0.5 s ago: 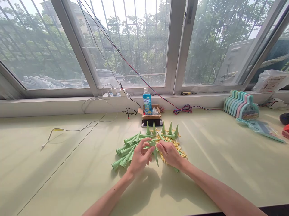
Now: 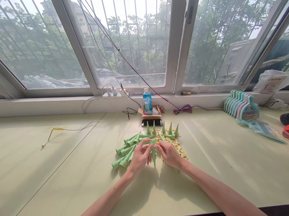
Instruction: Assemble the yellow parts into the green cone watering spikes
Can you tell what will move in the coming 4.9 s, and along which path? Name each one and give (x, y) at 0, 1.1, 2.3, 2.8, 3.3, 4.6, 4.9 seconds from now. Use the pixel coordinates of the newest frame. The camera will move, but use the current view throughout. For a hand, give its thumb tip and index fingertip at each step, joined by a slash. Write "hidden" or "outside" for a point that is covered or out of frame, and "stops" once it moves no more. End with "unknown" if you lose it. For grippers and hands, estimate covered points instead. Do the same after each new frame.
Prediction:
green cone watering spike: (154, 156) (155, 156) (157, 158) (154, 155) (151, 143) (148, 148) (149, 147)
left hand: (154, 145)/(153, 142) (154, 145)/(152, 144) (156, 148)/(153, 146) (155, 146)/(153, 143) (157, 148)/(157, 142) (156, 150)/(156, 151) (156, 150)/(155, 151)
right hand: (156, 145)/(163, 152) (158, 145)/(162, 152) (158, 145)/(165, 153) (158, 145)/(165, 154) (157, 144)/(165, 153) (157, 146)/(158, 157) (157, 146)/(157, 157)

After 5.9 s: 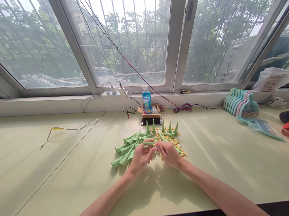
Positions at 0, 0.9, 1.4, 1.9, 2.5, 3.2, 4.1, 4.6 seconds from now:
green cone watering spike: (149, 143) (153, 155) (154, 168) (156, 172) (155, 169) stops
left hand: (156, 149)/(155, 145) (154, 145)/(152, 141) (159, 153)/(156, 153) (159, 157)/(159, 155) (158, 154)/(158, 160) (159, 154)/(159, 161) (153, 144)/(153, 150) (154, 145)/(154, 150)
right hand: (157, 144)/(162, 154) (158, 142)/(163, 150) (166, 131)/(168, 136) (166, 138)/(165, 141) (164, 145)/(165, 148) (164, 145)/(166, 149) (156, 149)/(155, 151) (158, 146)/(157, 148)

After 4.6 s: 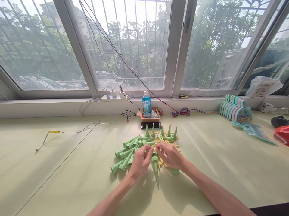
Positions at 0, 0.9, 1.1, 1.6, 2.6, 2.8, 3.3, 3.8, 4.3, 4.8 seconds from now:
green cone watering spike: (156, 171) (157, 174) (158, 175) (156, 158) (155, 156) (155, 157) (155, 156) (154, 154) (154, 154) (153, 157)
small yellow part: (154, 146) hidden hidden (159, 142) (158, 143) (157, 144) (156, 147) stops
left hand: (154, 149)/(154, 154) (159, 161)/(156, 161) (159, 161)/(157, 162) (154, 149)/(151, 155) (152, 146)/(150, 152) (153, 147)/(151, 152) (155, 150)/(152, 149) (156, 151)/(153, 149) (156, 151)/(153, 149) (156, 150)/(150, 147)
right hand: (158, 150)/(157, 152) (161, 145)/(159, 147) (160, 145)/(159, 148) (161, 144)/(159, 147) (161, 145)/(159, 148) (160, 146)/(158, 149) (159, 147)/(157, 150) stops

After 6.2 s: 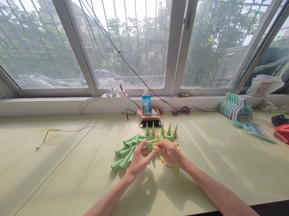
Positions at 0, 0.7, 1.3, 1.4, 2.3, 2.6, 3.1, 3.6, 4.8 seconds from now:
right hand: (158, 149)/(157, 149) (157, 149)/(156, 147) (157, 148)/(157, 150) (157, 149)/(155, 148) (157, 150)/(156, 149) (158, 148)/(160, 154) (156, 150)/(158, 153) (158, 148)/(158, 152) (158, 148)/(162, 155)

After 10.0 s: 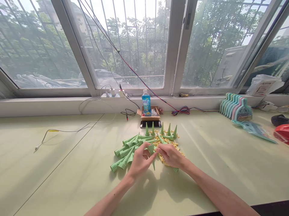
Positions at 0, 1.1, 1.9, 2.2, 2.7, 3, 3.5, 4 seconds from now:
green cone watering spike: (153, 158) (154, 158) (153, 157) (153, 157) (154, 152) (152, 147) (157, 146) (175, 131)
left hand: (157, 152)/(152, 149) (157, 152)/(152, 149) (157, 152)/(152, 149) (157, 152)/(152, 149) (151, 143)/(150, 150) (147, 140)/(149, 146) (153, 144)/(153, 150) (157, 150)/(154, 157)
right hand: (159, 149)/(165, 154) (160, 146)/(165, 154) (159, 147)/(162, 153) (159, 147)/(163, 154) (160, 145)/(160, 148) (156, 152)/(154, 146) (159, 148)/(157, 147) (173, 133)/(174, 137)

